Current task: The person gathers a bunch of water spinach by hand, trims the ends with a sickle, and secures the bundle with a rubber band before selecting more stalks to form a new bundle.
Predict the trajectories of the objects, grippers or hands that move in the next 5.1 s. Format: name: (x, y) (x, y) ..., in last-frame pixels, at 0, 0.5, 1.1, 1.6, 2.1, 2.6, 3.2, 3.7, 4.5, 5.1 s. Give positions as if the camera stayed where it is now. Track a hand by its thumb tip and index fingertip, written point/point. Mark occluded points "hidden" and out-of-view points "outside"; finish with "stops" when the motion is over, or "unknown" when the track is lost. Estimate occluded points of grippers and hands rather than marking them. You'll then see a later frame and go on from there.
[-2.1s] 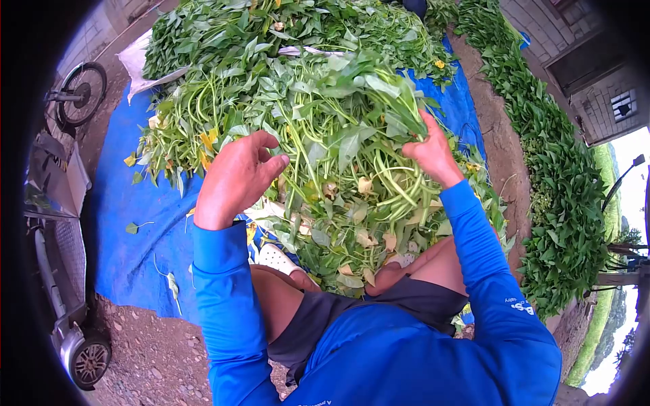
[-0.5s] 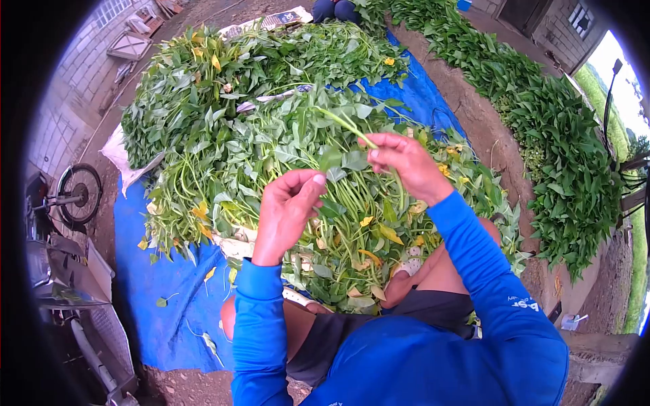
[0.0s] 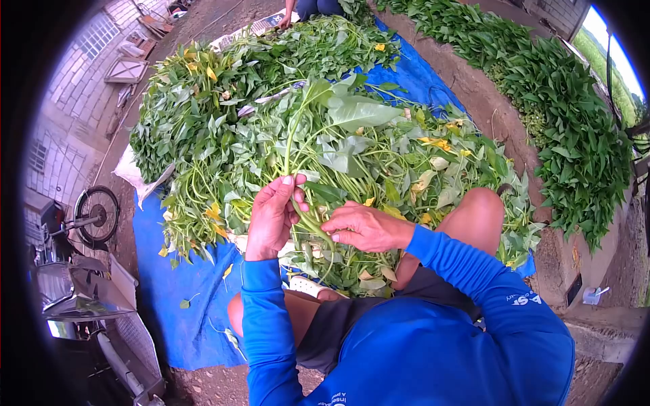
bunch of water spinach: (292, 152) (252, 155) (263, 158) (225, 163) (217, 184) (210, 193) (263, 186) (296, 192) (243, 181) (246, 182)
left hand: (288, 179)/(303, 179) (249, 167)/(263, 164) (255, 171)/(271, 167) (212, 175)/(229, 174) (212, 184)/(227, 187) (207, 193)/(223, 196) (279, 201)/(289, 208) (311, 200)/(320, 211) (240, 182)/(250, 190) (251, 187)/(258, 196)
right hand: (336, 239)/(327, 231) (409, 181)/(404, 169) (354, 226)/(343, 226) (383, 225)/(390, 227) (343, 201)/(345, 192) (361, 166)/(354, 162) (359, 210)/(358, 197) (339, 223)/(342, 219) (367, 168)/(370, 166) (383, 163)/(376, 156)

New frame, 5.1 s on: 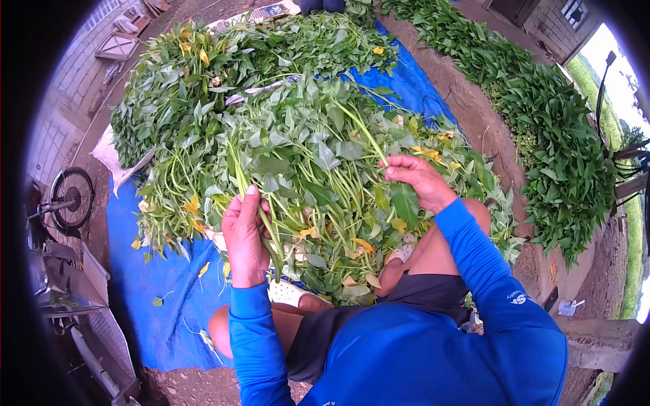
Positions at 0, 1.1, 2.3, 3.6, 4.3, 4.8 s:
bunch of water spinach: (244, 181) (256, 192) (241, 201) (233, 192) (274, 198) (223, 194)
left hand: (249, 187)/(257, 197) (247, 181)/(257, 190) (232, 185)/(242, 196) (245, 187)/(254, 199) (284, 189)/(294, 198) (210, 173)/(224, 181)
right hand: (388, 172)/(381, 164) (399, 224)/(395, 215) (343, 261)/(347, 258) (383, 173)/(377, 164) (319, 240)/(311, 236) (367, 232)/(368, 230)

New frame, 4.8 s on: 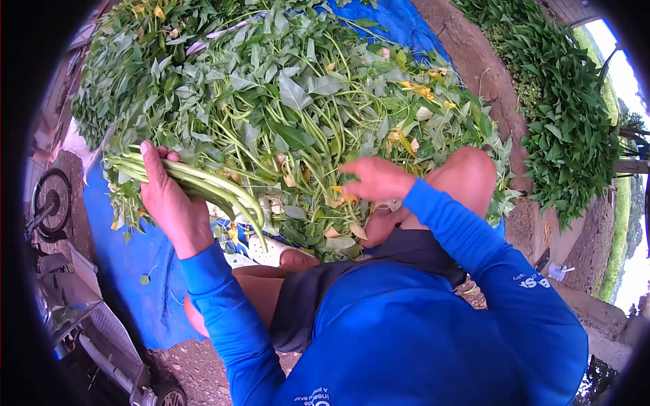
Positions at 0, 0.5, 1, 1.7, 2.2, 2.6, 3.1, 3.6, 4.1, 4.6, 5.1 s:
bunch of water spinach: (162, 167) (168, 153) (179, 152) (226, 145) (162, 184) (173, 175) (167, 170) (218, 150) (238, 156) (184, 164) (183, 163)
left hand: (143, 146)/(162, 150) (173, 141)/(187, 150) (199, 145)/(209, 153) (248, 148)/(257, 146) (163, 158)/(177, 159) (181, 153)/(191, 159) (182, 158)/(191, 160) (262, 172)/(265, 171) (263, 167)/(273, 172) (171, 176)/(197, 189) (186, 176)/(211, 188)
right hand: (349, 182)/(350, 179) (342, 116)/(347, 111) (386, 84)/(376, 88) (302, 207)/(302, 197) (400, 112)/(409, 103) (330, 126)/(334, 115) (375, 73)/(367, 76) (356, 101)/(348, 93) (263, 118)/(260, 112) (298, 273)/(279, 255) (309, 279)/(295, 277)

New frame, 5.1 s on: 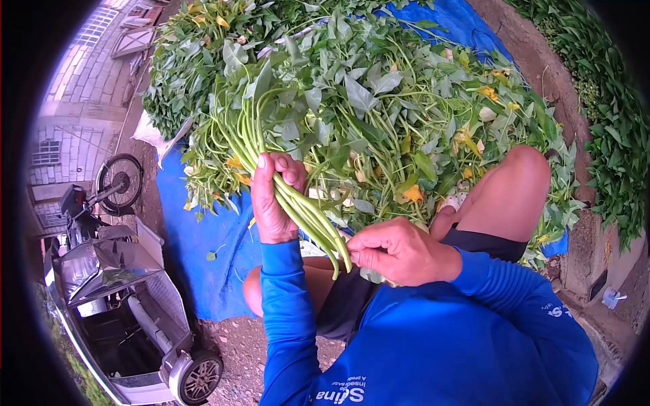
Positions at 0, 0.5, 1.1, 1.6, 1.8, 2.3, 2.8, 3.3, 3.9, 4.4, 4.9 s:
bunch of water spinach: (256, 147) (255, 152) (271, 150) (276, 152) (276, 148) (278, 139) (243, 148) (238, 156) (215, 176) (273, 147) (281, 157)
left hand: (257, 157)/(279, 169) (244, 144)/(263, 148) (300, 139)/(305, 145) (304, 149)/(310, 154) (299, 148)/(307, 153) (266, 145)/(286, 159) (237, 147)/(249, 153) (241, 145)/(246, 148) (228, 164)/(239, 167) (312, 163)/(319, 160) (274, 179)/(297, 180)
right hand: (356, 256)/(345, 253) (343, 219)/(330, 211) (349, 221)/(357, 187) (339, 182)/(341, 179) (347, 190)/(351, 189) (343, 197)/(340, 190) (371, 244)/(370, 239) (368, 148)/(368, 141) (394, 108)/(376, 103) (354, 172)/(340, 159) (364, 156)/(357, 150)

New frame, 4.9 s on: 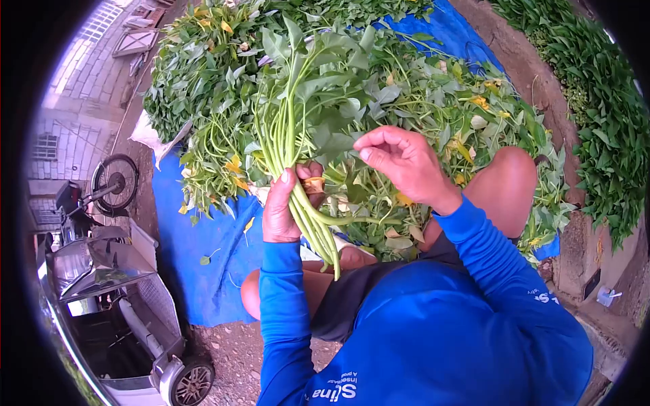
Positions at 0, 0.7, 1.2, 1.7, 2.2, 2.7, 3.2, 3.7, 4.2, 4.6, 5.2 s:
bunch of water spinach: (288, 152) (253, 155) (242, 154) (239, 164) (229, 170) (223, 174) (257, 154) (332, 156) (394, 187) (417, 107) (307, 176)
left hand: (282, 172)/(303, 175) (259, 163)/(269, 163) (248, 151)/(253, 154) (246, 157)/(255, 162) (238, 162)/(245, 161) (237, 172)/(243, 172) (288, 165)/(285, 157) (353, 172)/(355, 169) (390, 230)/(386, 221) (392, 197)/(344, 160) (334, 192)/(334, 197)
right hand: (366, 153)/(360, 148) (454, 84)/(460, 79) (391, 161)/(393, 158) (387, 160)/(390, 152) (374, 153)/(373, 151) (397, 130)/(388, 124) (382, 136)/(377, 122) (360, 187)/(360, 175) (394, 187)/(370, 183) (372, 150)/(363, 141) (391, 290)/(389, 273)

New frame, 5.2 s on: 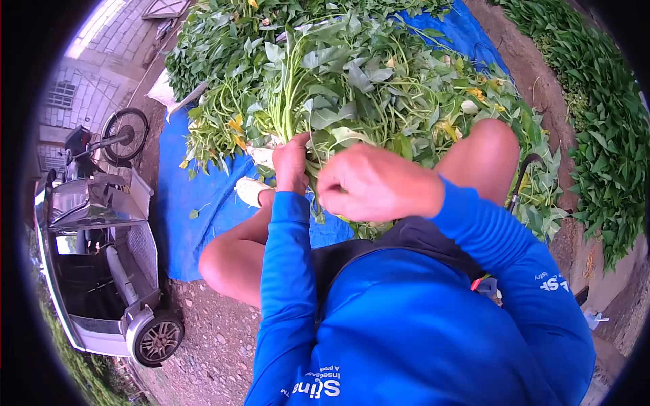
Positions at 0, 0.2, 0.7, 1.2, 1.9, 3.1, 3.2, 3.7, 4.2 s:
bunch of water spinach: (286, 117) (296, 113) (276, 130) (287, 120) (280, 153) (291, 130) (289, 133) (291, 136) (295, 136)
left hand: (307, 133)/(308, 140) (309, 126)/(311, 134) (282, 129)/(291, 132) (297, 123)/(303, 133) (290, 149)/(299, 157) (309, 137)/(312, 149) (309, 137)/(313, 148) (310, 138)/(317, 147) (315, 139)/(320, 146)
right hand: (328, 206)/(334, 197) (331, 177)/(345, 172) (356, 145)/(352, 152) (325, 147)/(327, 141) (267, 120)/(271, 120) (339, 72)/(333, 70) (337, 108)/(331, 107) (329, 162)/(326, 150) (359, 67)/(349, 54)

